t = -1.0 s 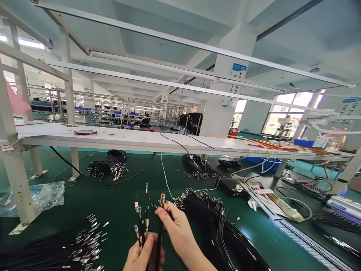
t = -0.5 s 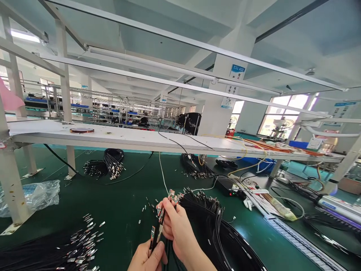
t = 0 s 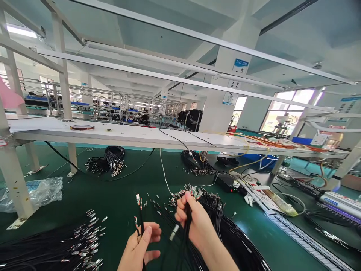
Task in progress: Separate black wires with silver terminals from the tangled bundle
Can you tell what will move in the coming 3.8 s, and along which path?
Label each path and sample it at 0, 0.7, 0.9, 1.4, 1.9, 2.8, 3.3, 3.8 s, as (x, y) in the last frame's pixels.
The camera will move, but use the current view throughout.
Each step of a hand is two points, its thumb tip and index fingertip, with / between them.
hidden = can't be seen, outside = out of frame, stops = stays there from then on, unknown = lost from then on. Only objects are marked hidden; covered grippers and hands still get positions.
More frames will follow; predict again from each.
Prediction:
bunch of black wires with silver terminals: (187, 222) (157, 249) (156, 254) (168, 241) (210, 188) (156, 257) (109, 263) (65, 252)
left hand: (153, 222)/(157, 230) (155, 235)/(156, 236) (156, 240)/(159, 259) (158, 247)/(159, 247) (195, 192)/(193, 204) (151, 219)/(157, 228) (114, 224)/(107, 247) (83, 229)/(86, 230)
right hand: (183, 191)/(182, 203) (155, 245)/(145, 243) (145, 242)/(140, 248) (158, 224)/(155, 230) (199, 157)/(195, 163) (121, 211)/(130, 208) (77, 238)/(85, 247) (140, 240)/(139, 247)

